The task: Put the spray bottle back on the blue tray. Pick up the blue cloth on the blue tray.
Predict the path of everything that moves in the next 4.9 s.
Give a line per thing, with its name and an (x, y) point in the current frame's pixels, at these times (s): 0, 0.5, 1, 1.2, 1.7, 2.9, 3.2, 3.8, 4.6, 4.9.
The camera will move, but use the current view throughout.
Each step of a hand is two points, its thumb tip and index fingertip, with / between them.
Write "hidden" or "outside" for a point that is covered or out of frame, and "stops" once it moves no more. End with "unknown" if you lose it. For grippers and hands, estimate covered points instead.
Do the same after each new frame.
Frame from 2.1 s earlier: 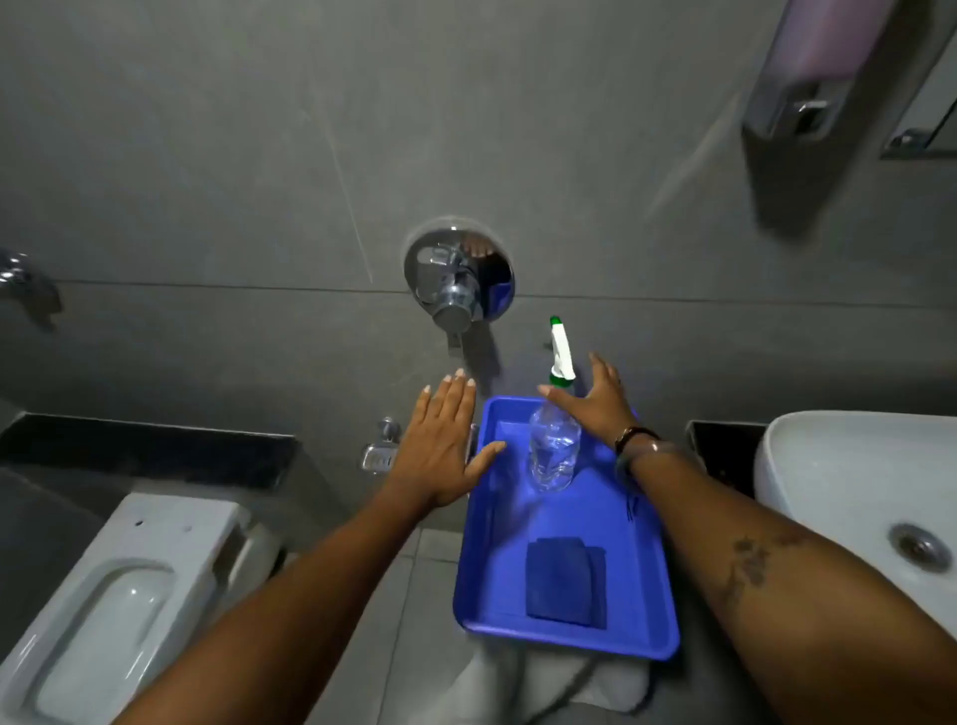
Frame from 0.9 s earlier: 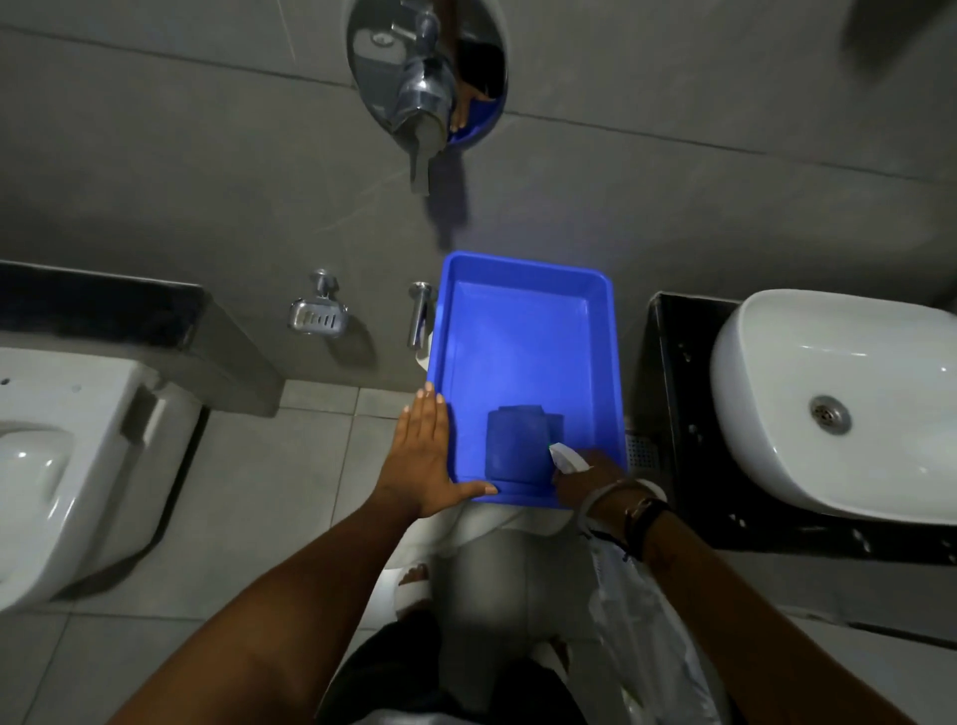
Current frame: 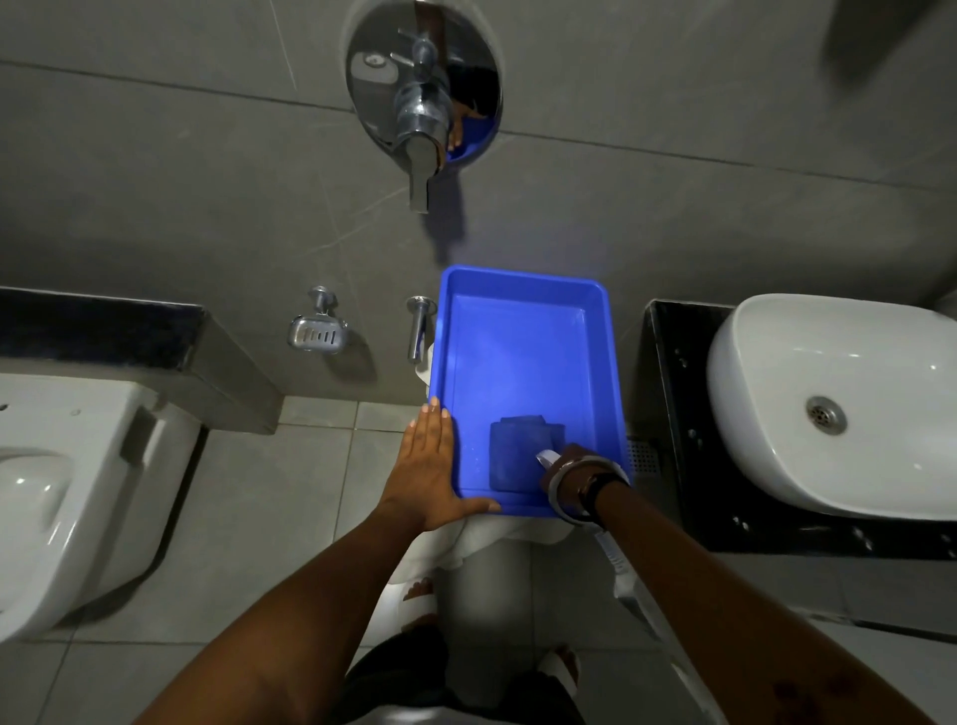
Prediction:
clear spray bottle with white and green nozzle: (628, 583) (631, 594) (623, 604) (624, 610) (624, 616) (526, 308) (535, 298) stops
folded blue cloth: (523, 453) (523, 453) (523, 453) (523, 453) (523, 453) (523, 453) (523, 453) (526, 450) (703, 505) (698, 478)
left hand: (502, 501)/(449, 409) (503, 503)/(446, 409) (503, 505)/(445, 411) (503, 504)/(445, 410) (503, 505)/(445, 410) (501, 498)/(447, 406) (497, 435)/(478, 416) (515, 447)/(503, 451) (707, 498)/(703, 495) (710, 485)/(693, 475)
right hand: (542, 453)/(558, 464) (548, 458)/(566, 470) (545, 462)/(563, 479) (549, 468)/(565, 485) (553, 465)/(570, 488) (538, 225)/(541, 206) (539, 347)/(577, 333) (536, 458)/(558, 461) (744, 505)/(750, 510) (894, 460)/(887, 456)

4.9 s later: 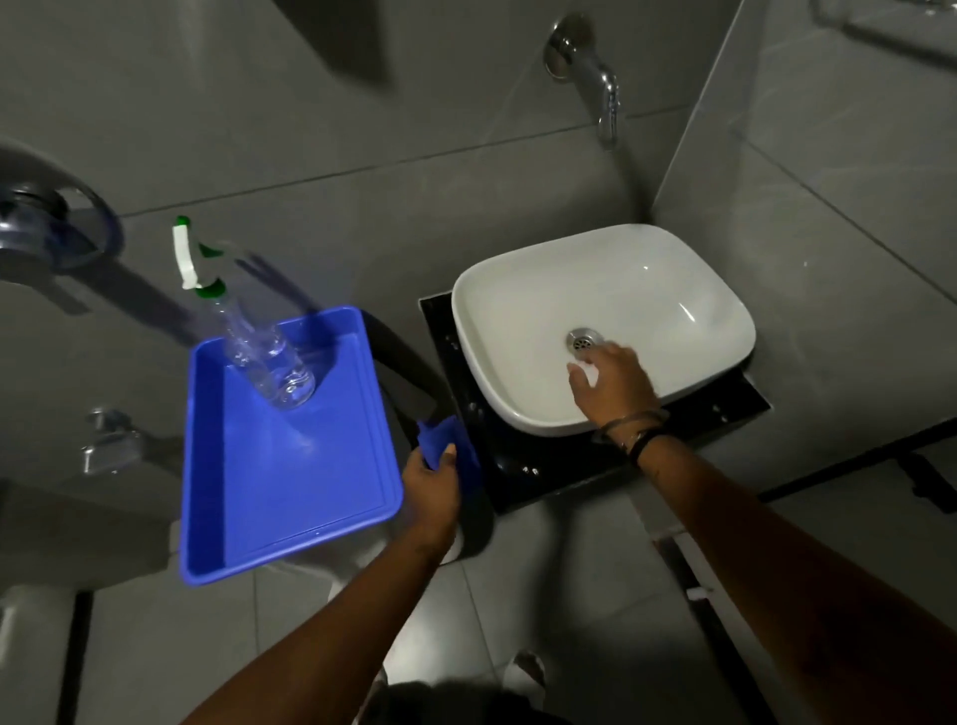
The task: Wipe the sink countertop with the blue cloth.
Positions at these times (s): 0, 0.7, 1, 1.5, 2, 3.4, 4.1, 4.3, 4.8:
folded blue cloth: (447, 448) (521, 460) (491, 429) (470, 397) (436, 303) (526, 458) (745, 391) (733, 395) (539, 461)
left hand: (448, 451)/(442, 448) (577, 542)/(532, 470) (536, 522)/(502, 435) (460, 471)/(469, 393) (455, 379)/(446, 307) (549, 411)/(506, 353) (555, 422)/(500, 354) (556, 421)/(500, 355) (540, 414)/(497, 359)
right hand: (572, 366)/(575, 364) (561, 374)/(583, 344) (561, 373)/(584, 350) (561, 372)/(583, 352) (565, 377)/(587, 355) (489, 512)/(505, 459) (690, 414)/(732, 394) (661, 418)/(709, 401) (491, 525)/(515, 464)

